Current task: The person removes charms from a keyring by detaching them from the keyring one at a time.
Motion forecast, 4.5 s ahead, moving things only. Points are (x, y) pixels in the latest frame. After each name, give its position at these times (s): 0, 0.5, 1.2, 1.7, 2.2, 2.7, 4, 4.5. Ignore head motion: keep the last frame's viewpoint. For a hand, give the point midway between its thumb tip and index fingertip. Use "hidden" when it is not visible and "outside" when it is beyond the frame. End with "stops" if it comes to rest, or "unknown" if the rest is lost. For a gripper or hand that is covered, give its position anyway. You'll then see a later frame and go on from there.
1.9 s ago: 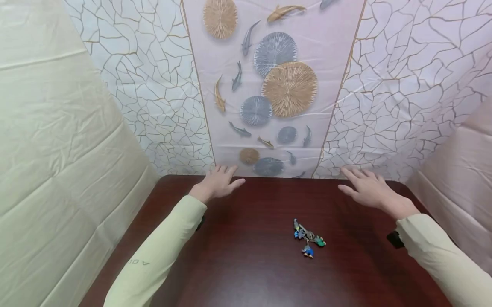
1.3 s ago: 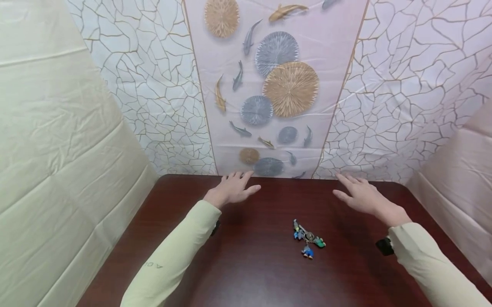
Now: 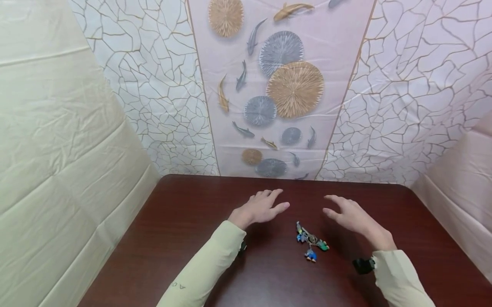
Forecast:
keyring with blue and green charms: (311, 240) (311, 240) (311, 242) (312, 245) (313, 247) (312, 240) (309, 223) (310, 220)
left hand: (290, 196) (302, 211) (313, 228) (314, 235) (312, 234) (313, 225) (312, 207) (308, 208)
right hand: (326, 202) (323, 218) (323, 238) (321, 243) (322, 246) (322, 238) (313, 211) (313, 207)

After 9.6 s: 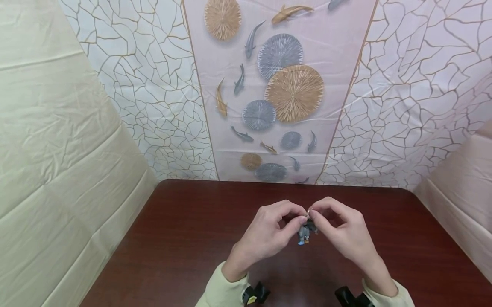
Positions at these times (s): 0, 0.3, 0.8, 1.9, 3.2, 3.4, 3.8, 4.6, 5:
keyring with blue and green charms: (308, 228) (309, 227) (307, 225) (313, 235) (309, 238) (308, 238) (308, 241) (303, 235) (305, 234)
right hand: (315, 213) (318, 210) (319, 211) (319, 217) (315, 223) (314, 224) (314, 227) (308, 225) (312, 228)

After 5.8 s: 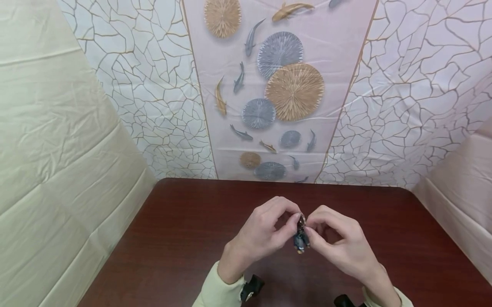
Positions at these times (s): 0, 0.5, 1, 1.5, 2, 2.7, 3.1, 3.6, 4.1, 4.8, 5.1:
small gray-blue figure charm: hidden hidden hidden hidden hidden hidden hidden hidden hidden (275, 232) (260, 228)
left hand: (303, 215) (305, 217) (303, 217) (306, 217) (307, 219) (307, 220) (304, 218) (306, 220) (301, 219) (287, 215) (272, 212)
right hand: (309, 231) (308, 229) (307, 230) (310, 231) (312, 227) (313, 229) (312, 230) (312, 227) (311, 227) (315, 221) (316, 218)

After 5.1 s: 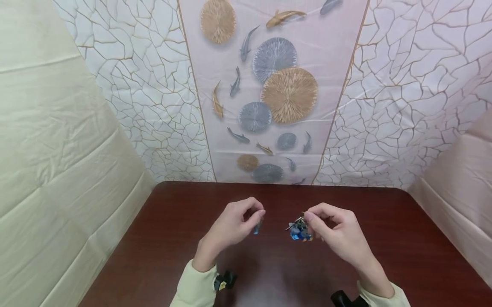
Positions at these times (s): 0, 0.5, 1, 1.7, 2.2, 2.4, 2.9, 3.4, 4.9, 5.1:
keyring with blue and green charms: (301, 229) (301, 223) (297, 218) (298, 224) (299, 228) (300, 227) (300, 225) (297, 225) stops
small gray-blue figure charm: (257, 229) (240, 224) (228, 225) (222, 231) (224, 235) hidden hidden hidden (223, 234) (223, 234)
left hand: (268, 213) (250, 210) (238, 213) (232, 221) (234, 225) (234, 225) (244, 216) (258, 214) (298, 231) (297, 230)

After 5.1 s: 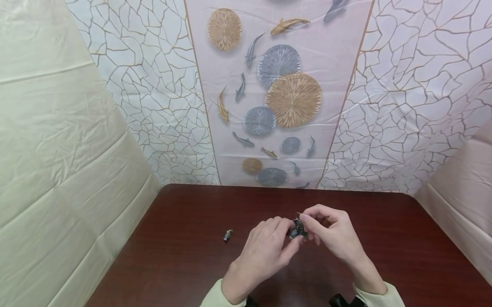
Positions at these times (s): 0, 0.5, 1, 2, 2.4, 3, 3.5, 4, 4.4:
keyring with blue and green charms: (298, 228) (293, 231) (299, 235) (299, 243) (295, 241) (293, 241) (294, 244) (296, 247) (297, 248)
right hand: (306, 218) (304, 220) (304, 220) (301, 222) (301, 229) (300, 233) (301, 230) stops

